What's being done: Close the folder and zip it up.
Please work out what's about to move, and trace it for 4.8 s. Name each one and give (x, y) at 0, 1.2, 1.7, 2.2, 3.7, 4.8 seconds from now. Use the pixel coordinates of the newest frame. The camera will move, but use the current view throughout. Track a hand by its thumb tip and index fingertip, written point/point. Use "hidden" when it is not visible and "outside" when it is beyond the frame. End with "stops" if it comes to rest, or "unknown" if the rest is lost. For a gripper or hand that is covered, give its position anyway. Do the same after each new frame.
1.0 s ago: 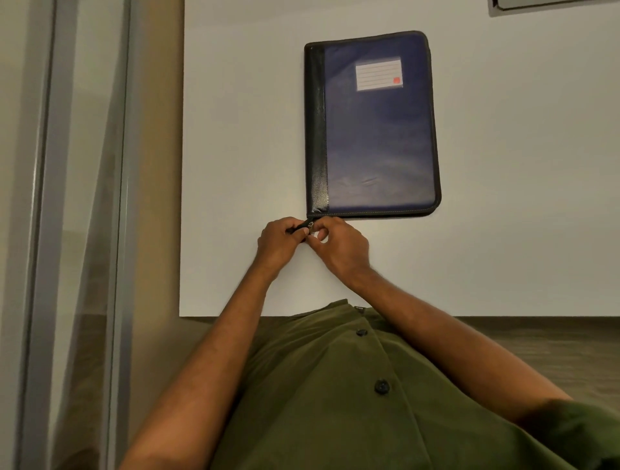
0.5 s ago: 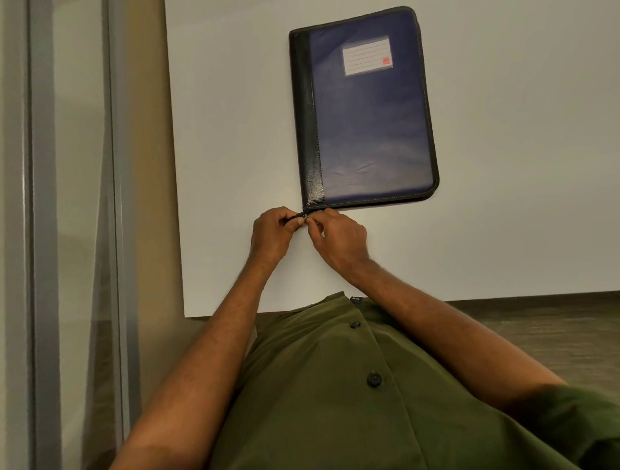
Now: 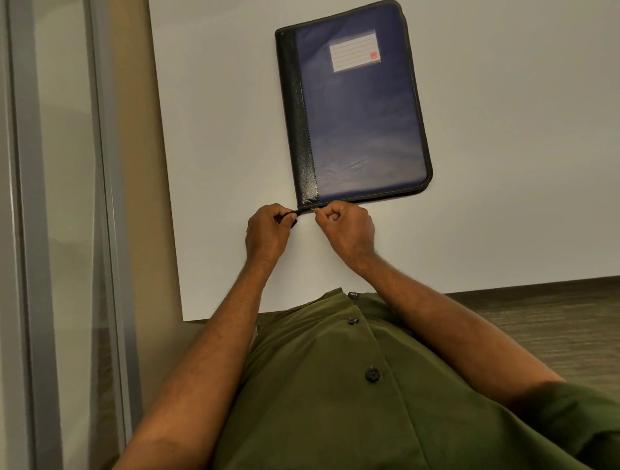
small metal zipper pull: (317, 210) (435, 180) (436, 175) (435, 158) outside (277, 25)
left hand: (293, 215)/(292, 216) (294, 216)/(291, 210) (337, 127)/(302, 114) (340, 130)/(309, 116) (336, 131)/(307, 116) (337, 134)/(308, 117)
right hand: (319, 209)/(321, 220) (436, 182)/(436, 178) (435, 181)/(434, 177) (443, 161)/(443, 163) outside (279, 20)/(276, 24)

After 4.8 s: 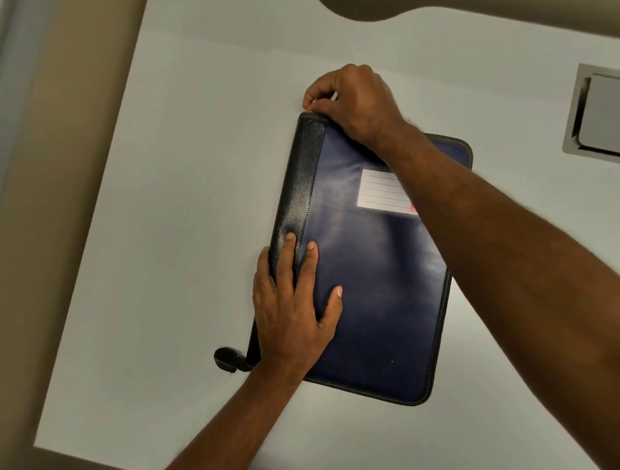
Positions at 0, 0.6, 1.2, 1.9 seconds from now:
left hand: (331, 285)/(303, 245) (332, 286)/(306, 245) (321, 309)/(301, 253) (321, 345)/(302, 276)
right hand: (314, 102)/(309, 103) (351, 133)/(350, 112) (410, 294)/(445, 253) (401, 365)/(438, 308)

